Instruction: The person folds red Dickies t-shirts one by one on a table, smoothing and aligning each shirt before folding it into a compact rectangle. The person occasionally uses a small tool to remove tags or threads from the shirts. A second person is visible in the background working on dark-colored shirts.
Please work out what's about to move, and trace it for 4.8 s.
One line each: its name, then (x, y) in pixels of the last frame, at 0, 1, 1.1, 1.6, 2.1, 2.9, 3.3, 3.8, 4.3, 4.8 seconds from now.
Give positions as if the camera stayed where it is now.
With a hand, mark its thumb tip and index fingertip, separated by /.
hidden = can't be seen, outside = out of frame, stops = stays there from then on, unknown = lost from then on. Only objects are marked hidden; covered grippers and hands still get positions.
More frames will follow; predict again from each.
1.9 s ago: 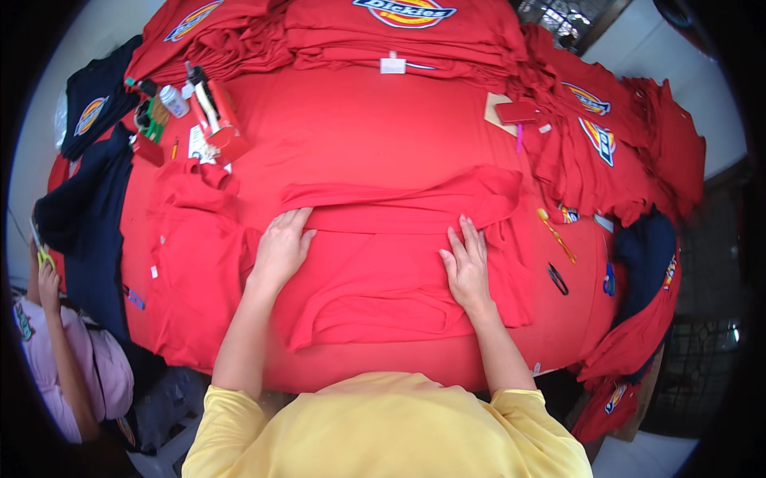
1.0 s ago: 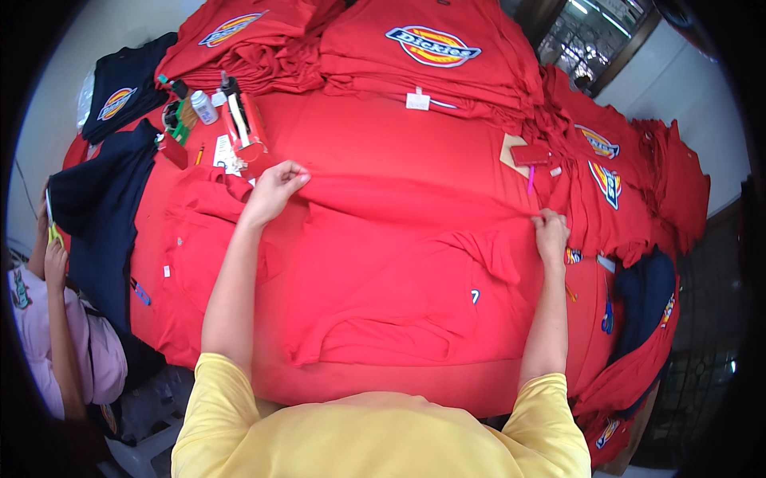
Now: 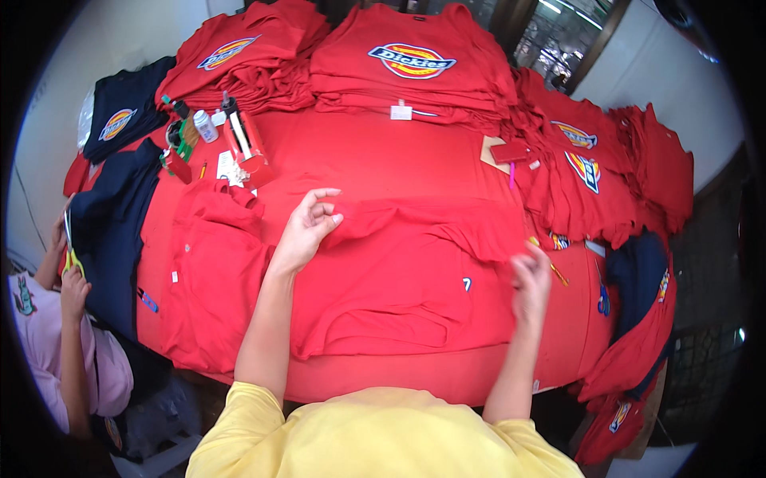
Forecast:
red Dickies t-shirt: (401, 277) (412, 292) (412, 291) (406, 294) (402, 285) (406, 263) (425, 319) (620, 102) (579, 134) (579, 134)
black thread snips: (520, 286) (384, 236) (384, 235) (384, 237) (436, 209) (537, 288) (564, 311) stops
red Dickies t-shirt: hidden hidden hidden hidden hidden hidden (663, 332) (663, 332) (684, 308) (667, 332)
left hand: (339, 218)/(339, 194) (365, 237)/(365, 212) (365, 237)/(365, 212) (370, 240)/(369, 215) (359, 229)/(360, 203) (268, 275)/(264, 285) (185, 289)/(184, 254) outside (514, 192)/(514, 177) (566, 332)/(564, 328)
right hand: (515, 260)/(528, 244) (383, 243)/(390, 230) (384, 243)/(392, 230) (383, 244)/(391, 232) (416, 201)/(412, 209) (551, 298)/(553, 301) (614, 361)/(613, 353) (734, 170)/(733, 161) (667, 270)/(670, 265) (633, 377)/(637, 377)

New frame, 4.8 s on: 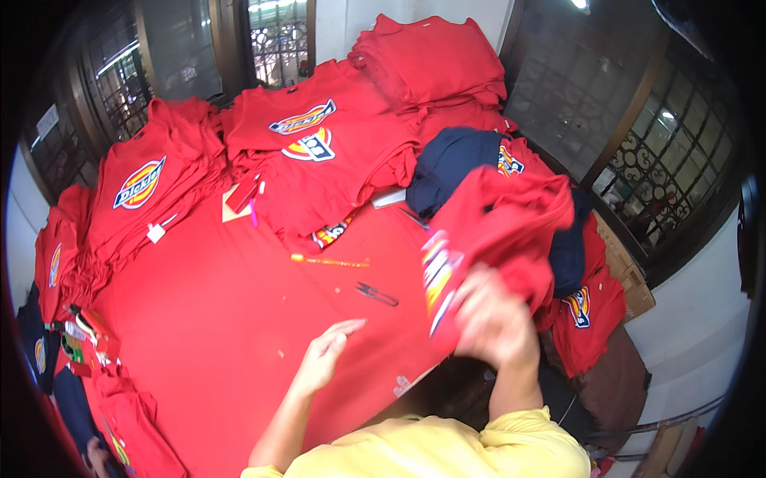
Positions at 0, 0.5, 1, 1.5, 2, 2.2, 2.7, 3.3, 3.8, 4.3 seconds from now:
red Dickies t-shirt: (503, 239) (325, 440) outside (267, 477) (273, 465) (291, 474) (288, 464) (292, 474) (249, 406) (259, 395)
left hand: (346, 337)/(360, 325) (273, 422)/(271, 390) outside outside/(212, 468) outside outside outside outside (154, 363)/(151, 361) (176, 349)/(170, 344)
right hand: (458, 346)/(471, 339) (342, 416)/(339, 397) outside outside (302, 456)/(303, 449) (321, 473)/(306, 470) (422, 416)/(376, 421) (464, 382)/(431, 383) (284, 285)/(275, 286) (270, 287)/(273, 280)

